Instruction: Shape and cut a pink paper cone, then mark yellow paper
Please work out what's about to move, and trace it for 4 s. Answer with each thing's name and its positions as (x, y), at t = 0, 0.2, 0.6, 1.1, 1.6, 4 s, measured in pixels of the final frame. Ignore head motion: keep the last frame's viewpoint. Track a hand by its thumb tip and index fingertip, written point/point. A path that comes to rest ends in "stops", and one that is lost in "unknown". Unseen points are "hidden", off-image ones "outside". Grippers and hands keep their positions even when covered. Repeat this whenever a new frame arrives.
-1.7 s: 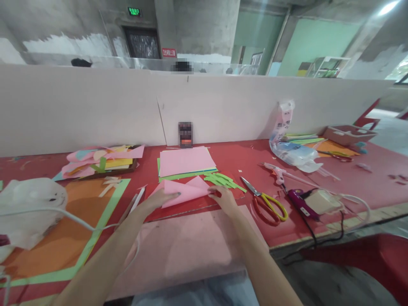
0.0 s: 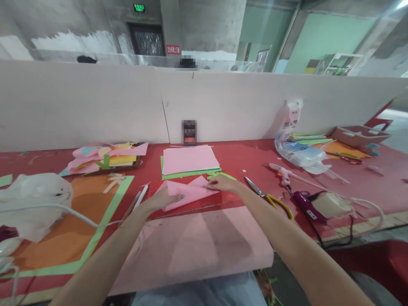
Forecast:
left hand: (183, 196)/(184, 195) (183, 195)/(181, 193) (184, 197)/(182, 192) (184, 198)/(182, 192) (183, 197)/(180, 193) (182, 190)/(180, 187)

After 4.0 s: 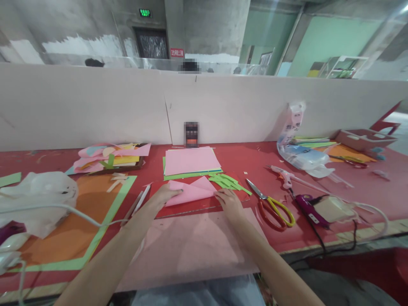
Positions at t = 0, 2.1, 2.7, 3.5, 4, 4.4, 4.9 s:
left hand: (183, 191)/(181, 187) (179, 187)/(175, 171) (215, 195)/(214, 196) (216, 197)/(216, 195) stops
right hand: (218, 196)/(213, 195) (218, 195)/(216, 197) (221, 193)/(216, 195) (225, 188)/(220, 192) (226, 188)/(222, 193) (224, 189)/(220, 193) (222, 191)/(220, 196)

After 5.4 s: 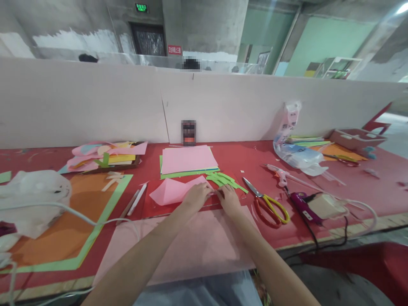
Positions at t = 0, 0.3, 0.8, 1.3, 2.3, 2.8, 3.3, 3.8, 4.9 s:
pink paper cone: (178, 190) (179, 190) (179, 190) (178, 190) (179, 188) (179, 185) (179, 185) stops
right hand: (218, 190)/(217, 193) (218, 191)/(217, 193) (218, 191)/(217, 193) (222, 193)/(218, 196) stops

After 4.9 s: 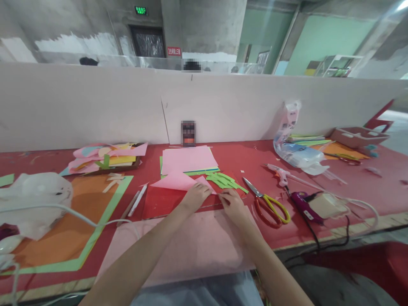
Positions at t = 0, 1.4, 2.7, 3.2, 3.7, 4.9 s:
pink paper cone: (180, 183) (181, 176) (182, 173) (178, 179) (178, 180) (182, 179)

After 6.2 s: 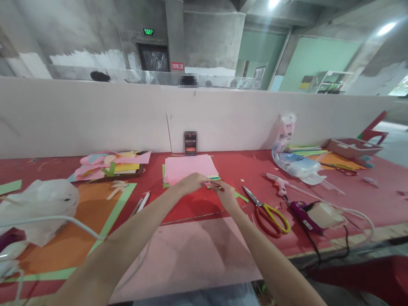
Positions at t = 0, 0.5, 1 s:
pink paper cone: (186, 178) (189, 179) (191, 215)
left hand: (207, 184)/(215, 184) (206, 174)/(208, 169) (203, 182)/(205, 183)
right hand: (213, 186)/(210, 183) (214, 161)/(213, 161) (200, 165)/(198, 169)

